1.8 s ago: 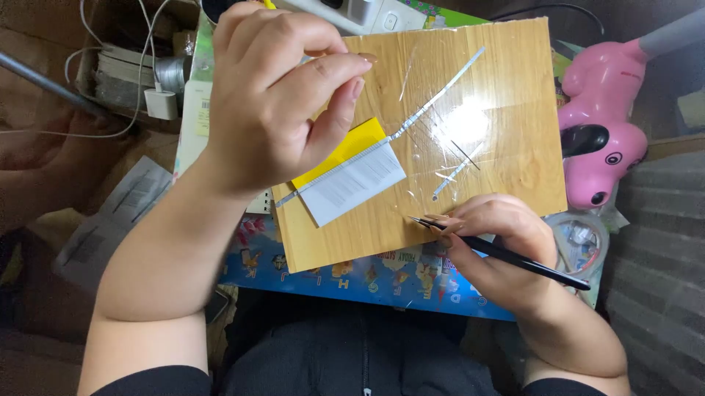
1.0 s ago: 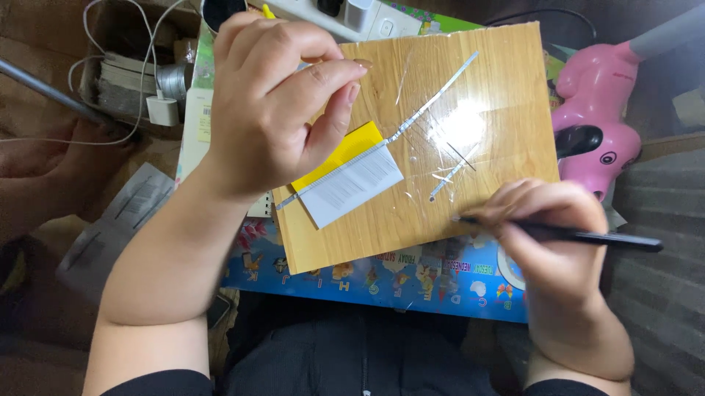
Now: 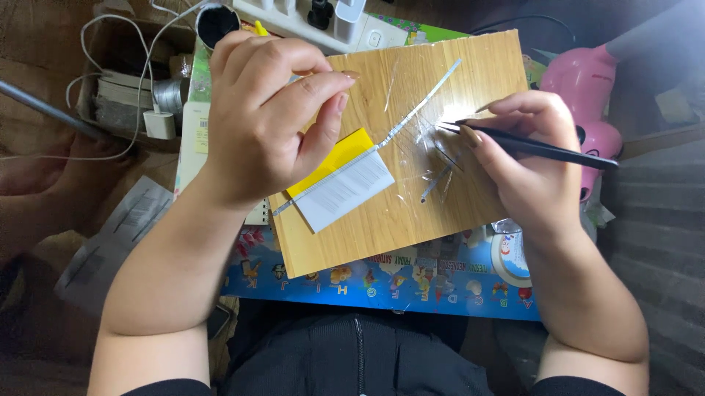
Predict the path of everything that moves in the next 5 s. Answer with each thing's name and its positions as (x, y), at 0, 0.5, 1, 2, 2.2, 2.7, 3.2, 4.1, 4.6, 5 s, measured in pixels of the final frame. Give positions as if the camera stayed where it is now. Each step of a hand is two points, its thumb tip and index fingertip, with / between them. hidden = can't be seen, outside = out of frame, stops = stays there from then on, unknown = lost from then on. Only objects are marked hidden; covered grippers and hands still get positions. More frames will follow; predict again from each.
black tweezers: (529, 145) (540, 203) (536, 204) (529, 212) (519, 210) (516, 209) (516, 207) (531, 205) (491, 243) (491, 243)
right hand: (469, 132)/(498, 111) (481, 183)/(505, 165) (480, 182)/(501, 167) (468, 195)/(485, 182) (463, 198)/(482, 182) (458, 196)/(477, 185) (455, 199)/(479, 182) (472, 191)/(494, 185) (431, 230)/(441, 228) (432, 229)/(441, 228)

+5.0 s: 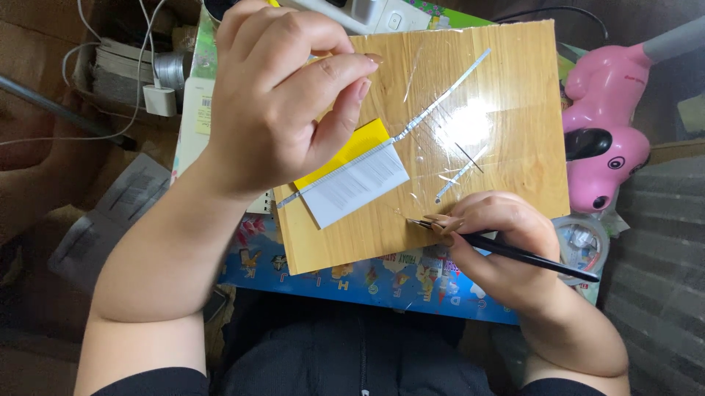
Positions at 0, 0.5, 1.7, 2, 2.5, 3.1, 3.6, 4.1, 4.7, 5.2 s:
black tweezers: (508, 251) (532, 246) (558, 135) (613, 184) (553, 208) (557, 204) (555, 205) (550, 208) (517, 246) (502, 244)
right hand: (444, 231)/(455, 231) (467, 236)/(483, 231) (494, 119)/(524, 105) (538, 154)/(576, 146) (494, 182)/(517, 170) (492, 183)/(516, 174) (491, 185)/(516, 173) (488, 187)/(509, 180) (447, 229)/(463, 227) (440, 227)/(453, 226)

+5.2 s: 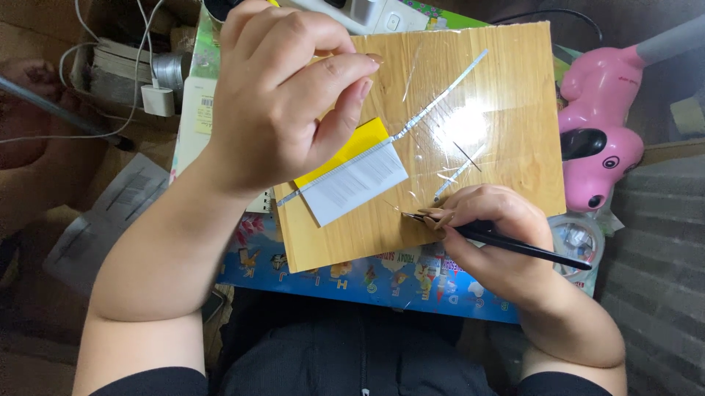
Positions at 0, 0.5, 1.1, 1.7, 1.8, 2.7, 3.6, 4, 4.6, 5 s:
black tweezers: (500, 241) (530, 237) (548, 134) (557, 139) (583, 149) (559, 201) (556, 203) (553, 203) (580, 190) (524, 244)
right hand: (439, 225)/(452, 224) (457, 230)/(478, 221) (497, 113)/(508, 115) (496, 119)/(526, 100) (516, 122)/(551, 104) (496, 172)/(523, 165) (493, 178)/(517, 168) (490, 179)/(515, 169) (509, 173)/(548, 166) (459, 228)/(480, 223)

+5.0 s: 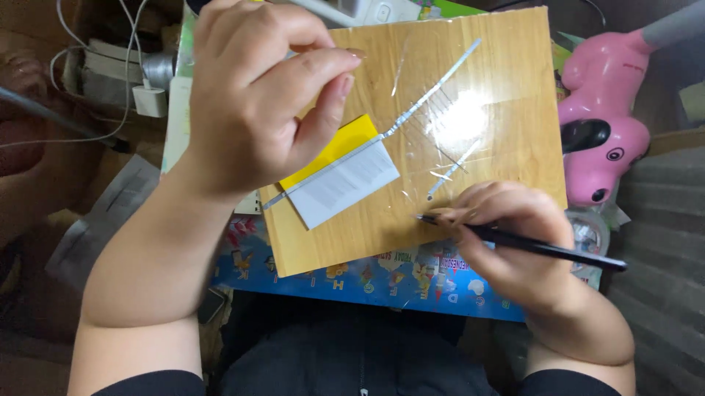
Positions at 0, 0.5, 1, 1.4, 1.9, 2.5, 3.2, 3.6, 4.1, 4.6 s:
black tweezers: (522, 243) (506, 246) (593, 222) (576, 115) (556, 121) (586, 177) (559, 192) stops
right hand: (454, 227)/(476, 221) (440, 229)/(456, 225) (497, 195)/(525, 204) (503, 92)/(540, 86) (489, 100)/(521, 86) (511, 152)/(554, 129) (492, 170)/(515, 160) stops

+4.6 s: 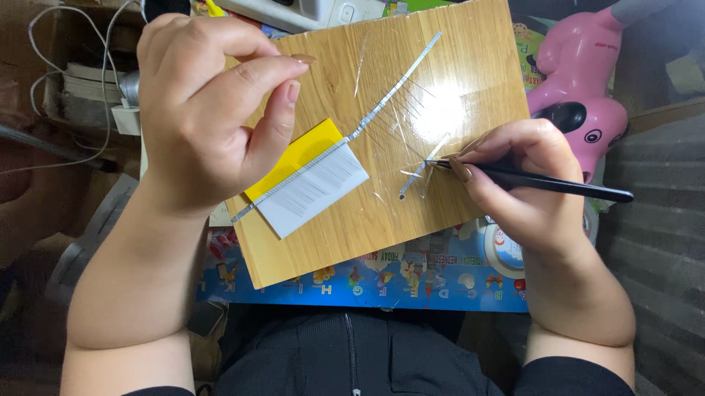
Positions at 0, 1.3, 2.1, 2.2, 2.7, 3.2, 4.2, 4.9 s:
black tweezers: (531, 180) (530, 184) (531, 178) (533, 176) (535, 174) (568, 156) (563, 165) (550, 171)
left hand: (284, 76)/(299, 65) (287, 78)/(300, 68) (287, 80)/(299, 69) (292, 79)/(299, 71) (424, 232)/(429, 152) (432, 243)/(448, 139) (439, 193)/(447, 152) (225, 45)/(217, 85)
right hand: (463, 165)/(483, 151) (462, 167)/(485, 150) (460, 163)/(484, 147) (462, 162)/(483, 145) (463, 160)/(483, 139) (492, 144)/(519, 121) (482, 154)/(520, 137) (481, 163)/(506, 139)

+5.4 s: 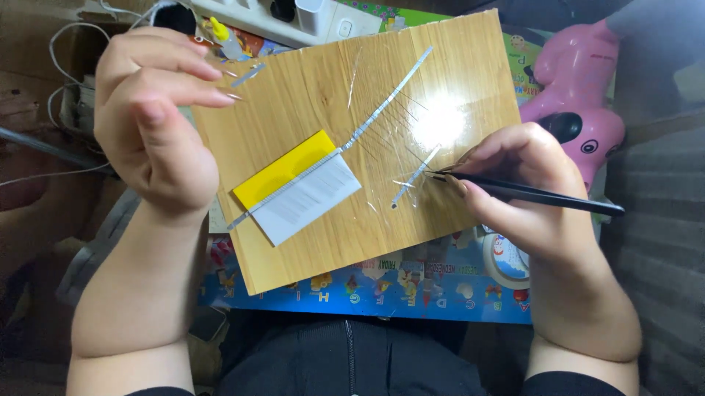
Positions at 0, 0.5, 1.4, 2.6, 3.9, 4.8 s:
black tweezers: (529, 192) (526, 194) (523, 196) (501, 217) (523, 202) (522, 200)
right hand: (456, 184)/(477, 160) (456, 182)/(481, 167) (453, 184)/(478, 169) (437, 203)/(455, 191) (452, 204)/(473, 171) (451, 199)/(471, 174)

